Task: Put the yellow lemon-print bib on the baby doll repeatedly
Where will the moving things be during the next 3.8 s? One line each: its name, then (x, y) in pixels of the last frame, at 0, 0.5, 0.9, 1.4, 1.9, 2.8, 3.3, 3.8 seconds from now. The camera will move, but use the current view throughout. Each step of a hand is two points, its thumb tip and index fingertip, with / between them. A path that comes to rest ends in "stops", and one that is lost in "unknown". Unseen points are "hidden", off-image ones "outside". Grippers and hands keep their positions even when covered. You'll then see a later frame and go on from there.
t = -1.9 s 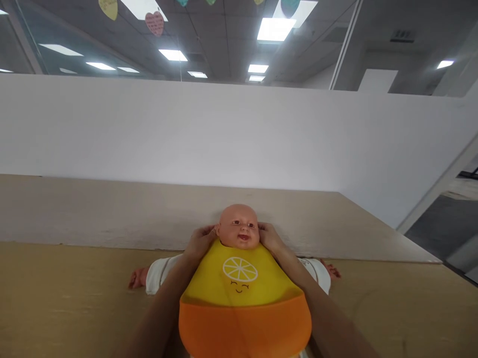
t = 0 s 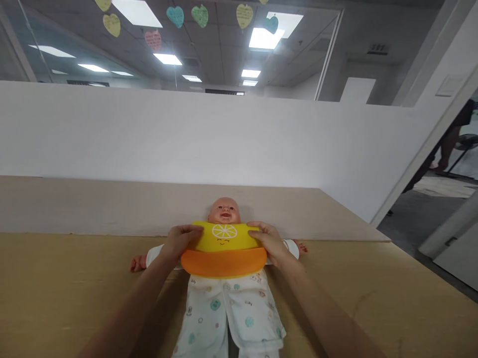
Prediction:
yellow lemon-print bib: (223, 247) (225, 248) (225, 248) (225, 248) (225, 248) (226, 256) (226, 311) outside
baby doll in white pajamas: (227, 277) (227, 277) (227, 277) (227, 277) (227, 277) (226, 275) (224, 335) outside
left hand: (203, 233)/(203, 230) (181, 237)/(188, 229) (163, 257)/(178, 246) (161, 261)/(171, 243) (168, 256)/(176, 233) (202, 213)/(210, 213) (199, 240)/(209, 235) (189, 307)/(199, 283)
right hand: (248, 233)/(247, 224) (271, 237)/(264, 226) (284, 257)/(279, 245) (289, 261)/(279, 243) (287, 251)/(278, 234) (246, 216)/(241, 214) (254, 240)/(247, 233) (270, 304)/(260, 290)

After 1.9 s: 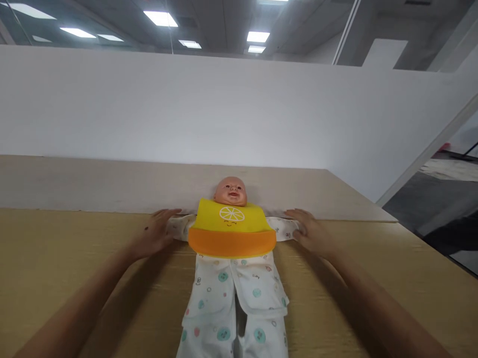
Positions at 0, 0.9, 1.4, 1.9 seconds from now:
yellow lemon-print bib: (232, 227) (232, 233) (233, 282) outside
baby doll in white pajamas: (233, 259) (233, 251) (232, 304) outside
left hand: (175, 233)/(182, 211) (208, 192)/(215, 192) (206, 218)/(215, 214) (198, 278)/(206, 257)
right hand: (293, 230)/(284, 214) (252, 196)/(247, 194) (261, 219)/(253, 213) (276, 278)/(267, 266)

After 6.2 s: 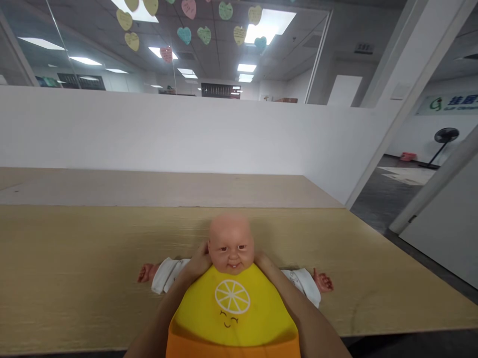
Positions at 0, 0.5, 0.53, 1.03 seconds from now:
left hand: (222, 253)/(222, 249) (213, 243)/(219, 233) (212, 243)/(219, 232) (209, 245)/(217, 233)

